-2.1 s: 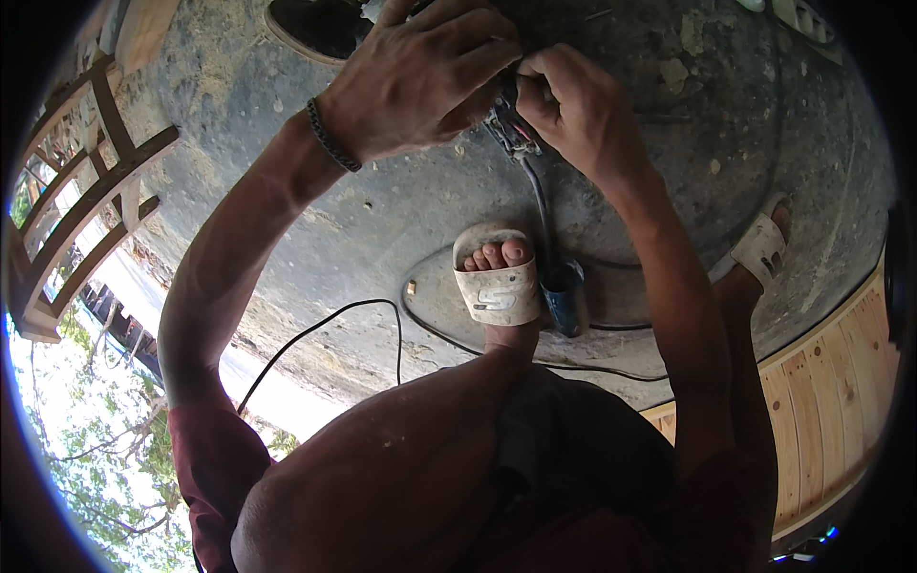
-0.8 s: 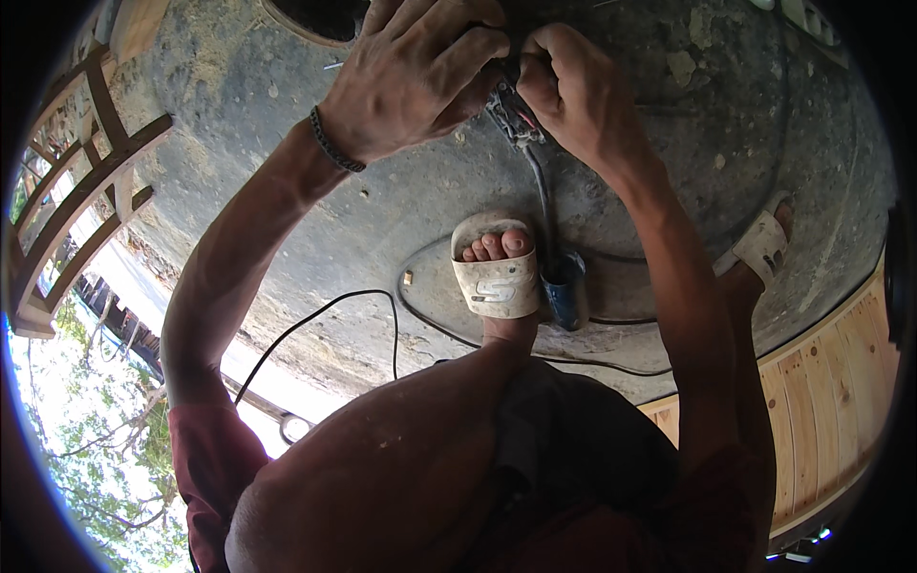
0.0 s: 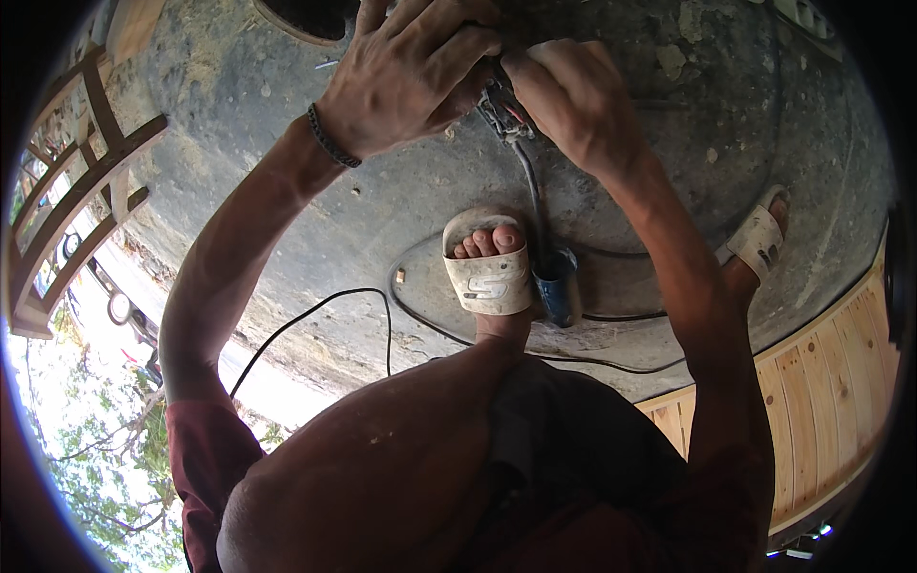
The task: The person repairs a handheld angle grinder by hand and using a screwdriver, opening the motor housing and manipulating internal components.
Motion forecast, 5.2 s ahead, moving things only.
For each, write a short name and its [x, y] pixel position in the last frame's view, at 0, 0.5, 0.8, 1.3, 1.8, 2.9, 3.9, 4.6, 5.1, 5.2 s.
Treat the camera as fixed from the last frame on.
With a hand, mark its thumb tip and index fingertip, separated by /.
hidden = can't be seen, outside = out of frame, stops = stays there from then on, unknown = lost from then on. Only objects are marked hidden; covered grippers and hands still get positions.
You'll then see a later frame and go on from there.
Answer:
left hand: [474, 75]/[503, 34] [479, 71]/[494, 43] [467, 70]/[490, 32] [461, 74]/[489, 38] [462, 74]/[490, 37] [479, 81]/[504, 37] [475, 74]/[505, 39] [471, 83]/[500, 34] [473, 93]/[503, 35] [476, 94]/[503, 34]
right hand: [513, 87]/[512, 70] [542, 47]/[539, 36] [513, 64]/[511, 54] [513, 73]/[513, 70] [504, 70]/[510, 68] [534, 65]/[536, 60] [516, 63]/[510, 62] [507, 66]/[514, 59] [517, 74]/[523, 58] [515, 69]/[522, 57]

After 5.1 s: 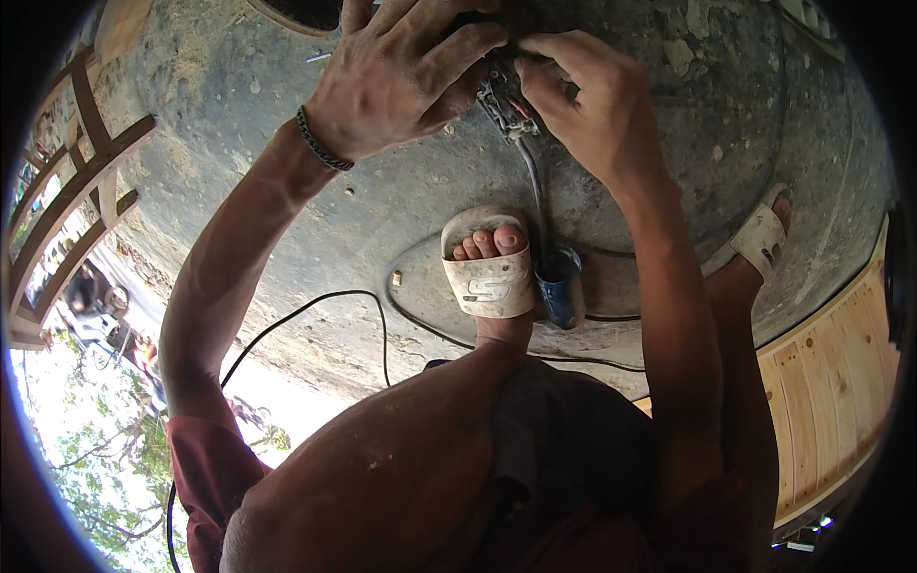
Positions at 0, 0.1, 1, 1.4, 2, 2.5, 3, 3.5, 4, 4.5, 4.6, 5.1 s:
left hand: [477, 86]/[511, 25] [480, 87]/[512, 24] [475, 81]/[506, 24] [476, 68]/[505, 11] [450, 74]/[450, 28] [443, 86]/[449, 45] [441, 93]/[452, 55] [432, 96]/[444, 64] [435, 95]/[448, 62] stops

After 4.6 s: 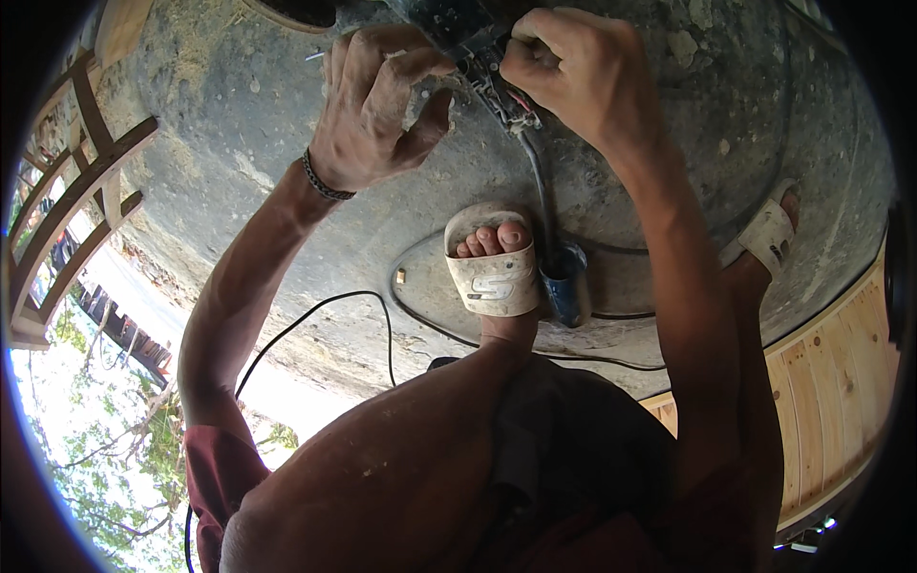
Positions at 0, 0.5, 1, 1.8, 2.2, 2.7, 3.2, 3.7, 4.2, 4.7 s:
angle grinder: [449, 17] [449, 17] [449, 17] [436, 8] outside [110, 59] hidden hidden hidden hidden
blue grinder rear cover: [565, 284] [565, 284] [565, 284] [565, 284] [565, 284] [582, 268] [589, 276] [606, 284] [557, 278] [442, 218]
left hand: [435, 88]/[450, 57] [438, 88]/[451, 53] [441, 91]/[427, 44] outside outside unknown
right hand: [511, 48]/[532, 48] [519, 54]/[523, 36] [512, 46]/[523, 47] [477, 126]/[516, 83] [584, 287]/[563, 217] [582, 303]/[565, 221] [584, 307]/[580, 251] [606, 316]/[616, 243] [562, 321]/[575, 240] [485, 319]/[480, 148]

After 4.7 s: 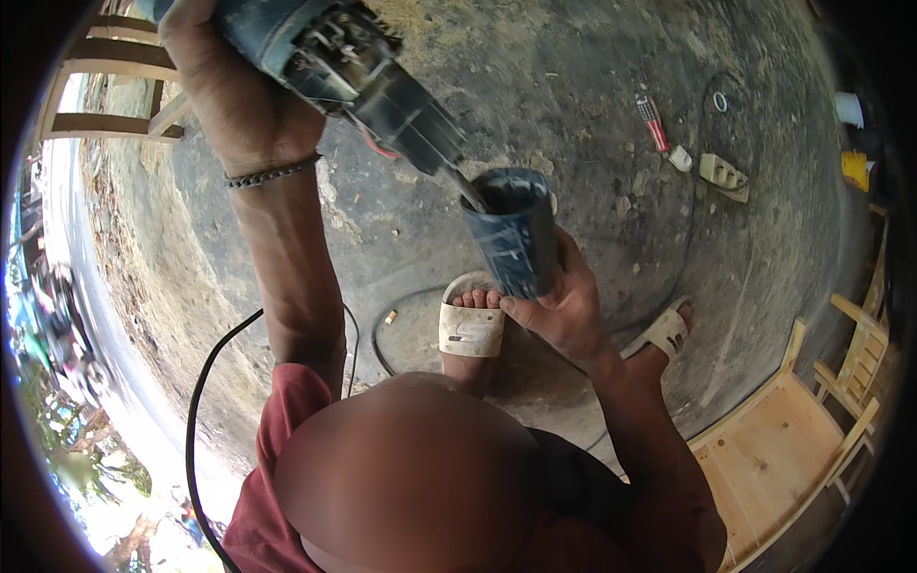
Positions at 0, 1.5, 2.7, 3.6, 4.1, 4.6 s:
angle grinder: [272, 21] [399, 66] [385, 76] [377, 72] [370, 68] [349, 62]
blue grinder rear cover: [513, 233] [469, 196] [450, 185] [431, 179] [436, 160] [416, 154]
left hand: outside [336, 14]/[429, 9] [333, 46]/[413, 19] [314, 18]/[404, 21] [314, 19]/[393, 14] [292, 17]/[374, 9]
right hand: [504, 304]/[526, 217] [482, 274]/[509, 192] [447, 263]/[509, 175] [448, 305]/[486, 175] [473, 249]/[508, 228] [490, 250]/[512, 244]

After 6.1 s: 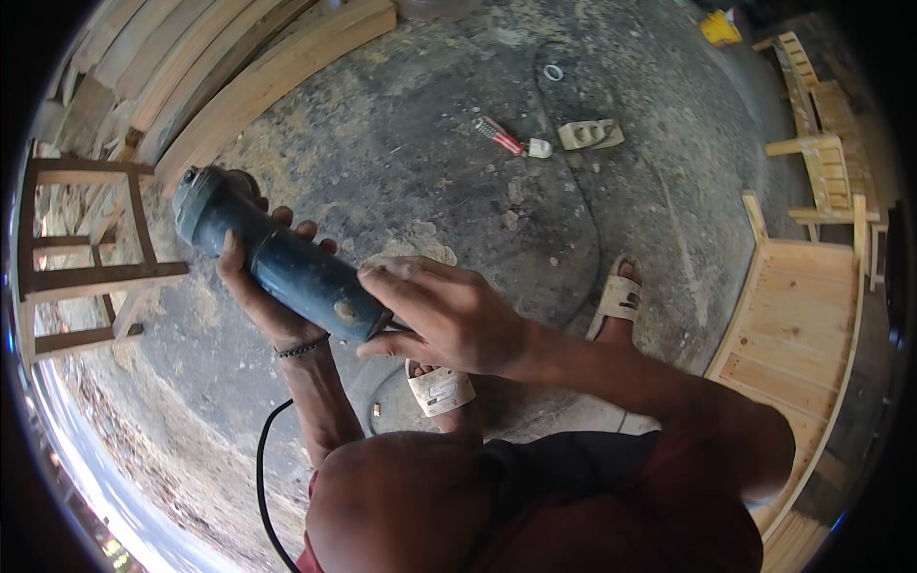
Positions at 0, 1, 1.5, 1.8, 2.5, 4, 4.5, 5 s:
angle grinder: [265, 251] [300, 154] [424, 193] [450, 197] [464, 195] [482, 186] [438, 173] [353, 203]
blue grinder rear cover: [330, 294] [328, 231] [455, 257] [476, 257] [489, 259] [501, 262] [479, 234] [402, 235]
white power plug: [539, 148] [586, 125] [569, 133] [569, 130] [571, 134] stops
left hand: [221, 241]/[259, 202] [319, 113]/[307, 134] [450, 178]/[430, 186] [474, 184]/[456, 192] [489, 187]/[464, 189] [515, 206]/[461, 193] [458, 165]/[445, 166] [318, 185]/[345, 169]
right hand: [375, 355]/[371, 283] [581, 137]/[584, 126] [571, 138]/[578, 126] [570, 135]/[577, 122] [572, 135]/[574, 130] [482, 168]/[477, 149] [509, 157]/[494, 147] [491, 263]/[478, 250]

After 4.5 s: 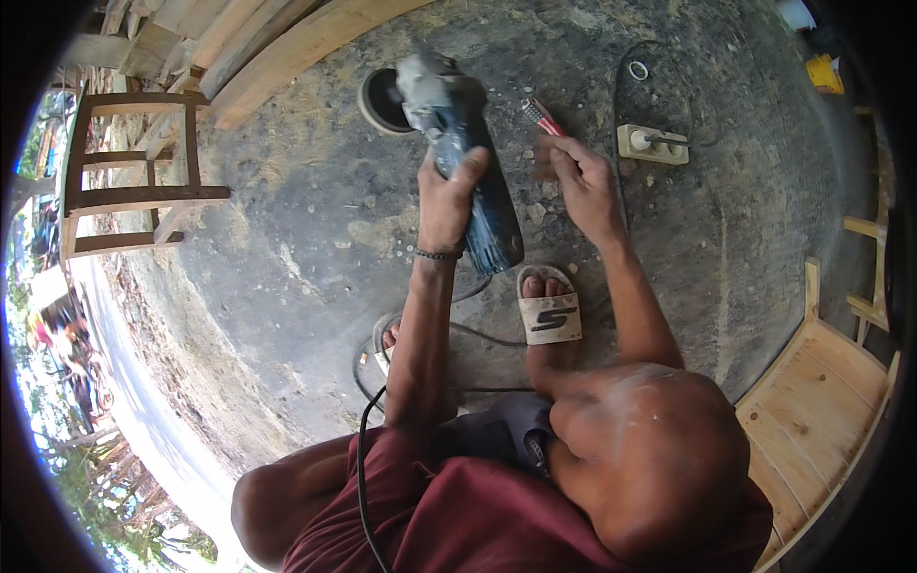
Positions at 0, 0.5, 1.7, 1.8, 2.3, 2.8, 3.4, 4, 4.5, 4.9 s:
angle grinder: [461, 155] [365, 171] [376, 174] [375, 170] [359, 182] [347, 190] [358, 188] [370, 185] [385, 186] [433, 174]
blue grinder rear cover: [490, 226] [408, 210] [426, 213] [427, 213] [407, 220] [391, 224] [399, 227] [414, 228] [426, 233] [471, 234]
red striped screwdriver handle: [543, 119] [543, 119] [543, 119] [543, 119] [543, 119] [543, 119] [543, 119] [541, 123] [531, 158] [484, 168]
metal screwdriver shaft: hidden hidden hidden hidden hidden [541, 210] [577, 152] [572, 141] [565, 129] [521, 126]
left hand: [480, 151]/[475, 148] [329, 151]/[367, 135] [342, 153]/[383, 141] [339, 154]/[381, 141] [321, 166]/[360, 152] [313, 174]/[347, 158] [325, 170]/[357, 159] [348, 163]/[379, 159] [368, 161]/[400, 161] [421, 168]/[456, 163]
right hand: [547, 152]/[536, 137] [479, 262]/[466, 247] [465, 252]/[481, 241] [464, 251]/[482, 242] [565, 112]/[565, 112] [530, 242]/[530, 231] [580, 167]/[580, 148] [558, 140]/[565, 123] [552, 153]/[558, 137] [512, 167]/[520, 149]

